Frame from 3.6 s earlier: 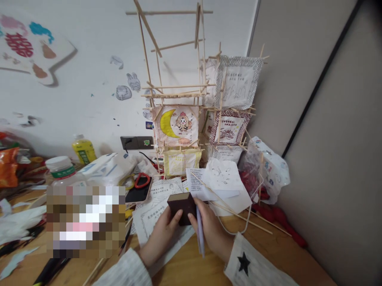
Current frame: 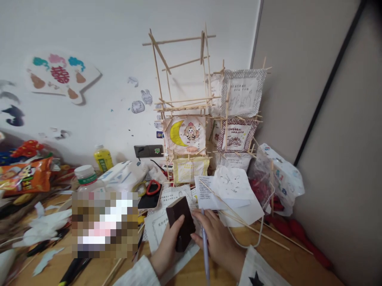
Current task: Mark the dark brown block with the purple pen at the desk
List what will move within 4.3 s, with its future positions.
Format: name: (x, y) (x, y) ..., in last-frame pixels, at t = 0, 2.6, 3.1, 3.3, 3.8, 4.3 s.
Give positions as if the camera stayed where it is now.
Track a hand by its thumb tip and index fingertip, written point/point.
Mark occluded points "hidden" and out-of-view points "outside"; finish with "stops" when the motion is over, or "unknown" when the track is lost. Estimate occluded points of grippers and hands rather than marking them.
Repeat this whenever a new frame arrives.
dark brown block: hidden (133, 207) (108, 218) (92, 226) (53, 243) (53, 243)
purple pen: (205, 245) (202, 258) (200, 256) (199, 241) (212, 207) (231, 205)
white paper with printed text: (215, 196) (215, 196) (215, 196) (215, 196) (213, 191) (221, 183)
paper with mountain drawing: (161, 232) (180, 263) (181, 267) (182, 261) (187, 258) (196, 269)
right hand: (195, 234)/(191, 215) (195, 246)/(189, 235) (198, 238)/(189, 230) (207, 226)/(197, 214) (218, 207)/(213, 193) (231, 195)/(226, 186)

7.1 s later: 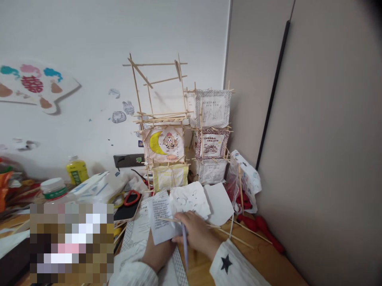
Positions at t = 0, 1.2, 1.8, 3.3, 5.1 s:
dark brown block: (17, 262) (17, 262) (17, 262) outside outside
purple pen: (185, 245) (179, 249) (204, 212) (211, 200) (209, 200)
smartphone with lit screen: (75, 242) (75, 242) (75, 242) (75, 242) (83, 235)
white paper with printed text: (170, 217) (162, 222) (166, 221) (153, 227) (153, 227)
crumpled stained white tissue: (190, 200) (180, 202) (194, 202) (184, 206) (184, 206)
left hand: (175, 230)/(179, 227) (177, 239)/(183, 222) (187, 237)/(184, 217) outside (85, 246)/(74, 228)
right hand: (178, 233)/(176, 215) (175, 224)/(171, 223) (210, 205)/(207, 195) (204, 208)/(201, 204) (201, 211)/(198, 209)

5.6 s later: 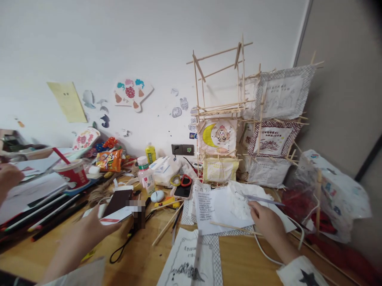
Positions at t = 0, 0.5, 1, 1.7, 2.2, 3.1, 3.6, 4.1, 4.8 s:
smartphone with lit screen: (144, 202) (128, 206) (124, 209) stops
light blue earbud case: (158, 195) (158, 195) (158, 195) (164, 190) (163, 184) (230, 207) (230, 208) (227, 210) (229, 220)
right hand: (254, 209)/(248, 205) (253, 209)/(247, 205) (252, 209)/(247, 206) (250, 210)/(244, 207) (248, 209)/(242, 206) (238, 208)/(232, 195) (233, 208)/(231, 197) (232, 210)/(226, 200) (235, 206)/(230, 203)

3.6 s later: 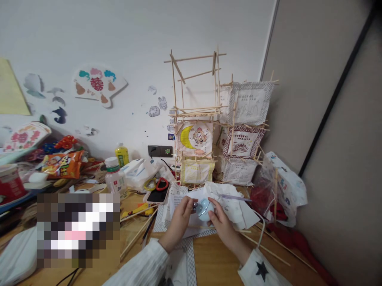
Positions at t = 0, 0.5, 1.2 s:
light blue earbud case: (204, 210) (201, 212) (203, 222)
left hand: (194, 199)/(197, 205) (196, 201)/(199, 207) (204, 209)/(202, 217)

